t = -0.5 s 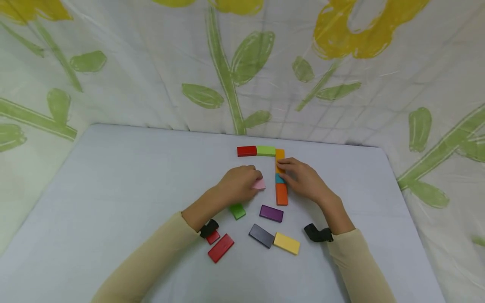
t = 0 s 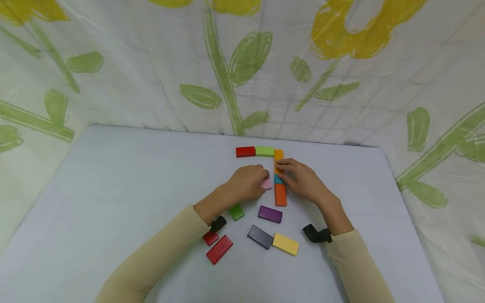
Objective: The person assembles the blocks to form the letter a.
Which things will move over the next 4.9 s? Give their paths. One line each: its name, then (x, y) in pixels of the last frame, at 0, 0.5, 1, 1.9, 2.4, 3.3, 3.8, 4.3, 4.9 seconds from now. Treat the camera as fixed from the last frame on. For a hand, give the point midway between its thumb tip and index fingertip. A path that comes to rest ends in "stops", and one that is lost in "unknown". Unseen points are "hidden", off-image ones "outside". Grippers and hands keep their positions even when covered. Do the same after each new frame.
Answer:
left hand: (263, 185) (265, 184) (265, 183) (266, 180) (267, 179) (254, 173) (241, 181) (240, 196) (235, 207)

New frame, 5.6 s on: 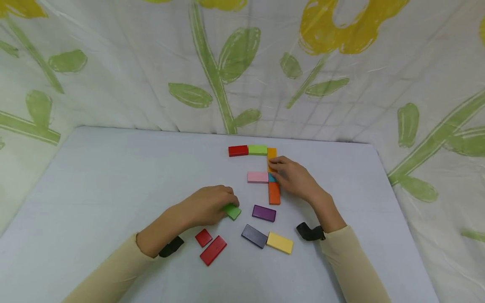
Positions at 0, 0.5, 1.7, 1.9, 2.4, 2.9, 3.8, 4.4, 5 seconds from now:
darker green block: (233, 211) (232, 207) (232, 205) (234, 206) (235, 199) (237, 190) (237, 181) stops
left hand: (228, 211) (229, 208) (227, 207) (229, 207) (232, 201) (235, 192) (234, 184) stops

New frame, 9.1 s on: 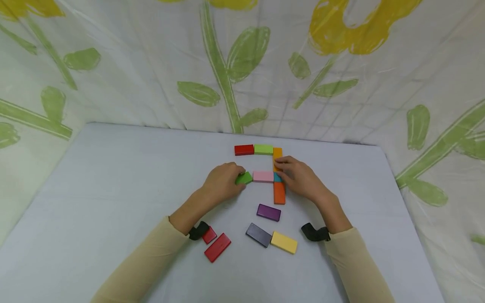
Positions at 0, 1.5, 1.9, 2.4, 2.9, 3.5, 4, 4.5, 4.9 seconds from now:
long red block: (217, 247) (217, 247) (217, 247) (217, 247) (218, 251) (223, 242) (223, 222) (224, 206) (225, 204)
left hand: (242, 182) (231, 208) (226, 227) (225, 250) (219, 247) (222, 243) (223, 223) (224, 210) (225, 207)

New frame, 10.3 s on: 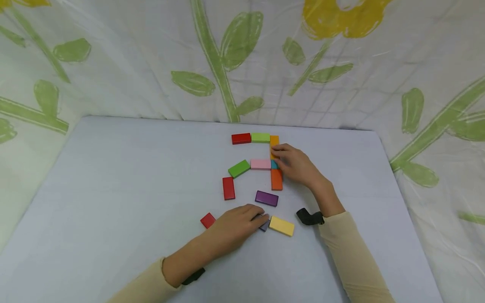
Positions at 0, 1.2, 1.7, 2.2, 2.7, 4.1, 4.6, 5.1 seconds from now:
dark grey block: (263, 225) hidden hidden hidden (245, 210) stops
left hand: (258, 225) (249, 221) (243, 216) (242, 215) (237, 210) (235, 206) (233, 202) (238, 211)

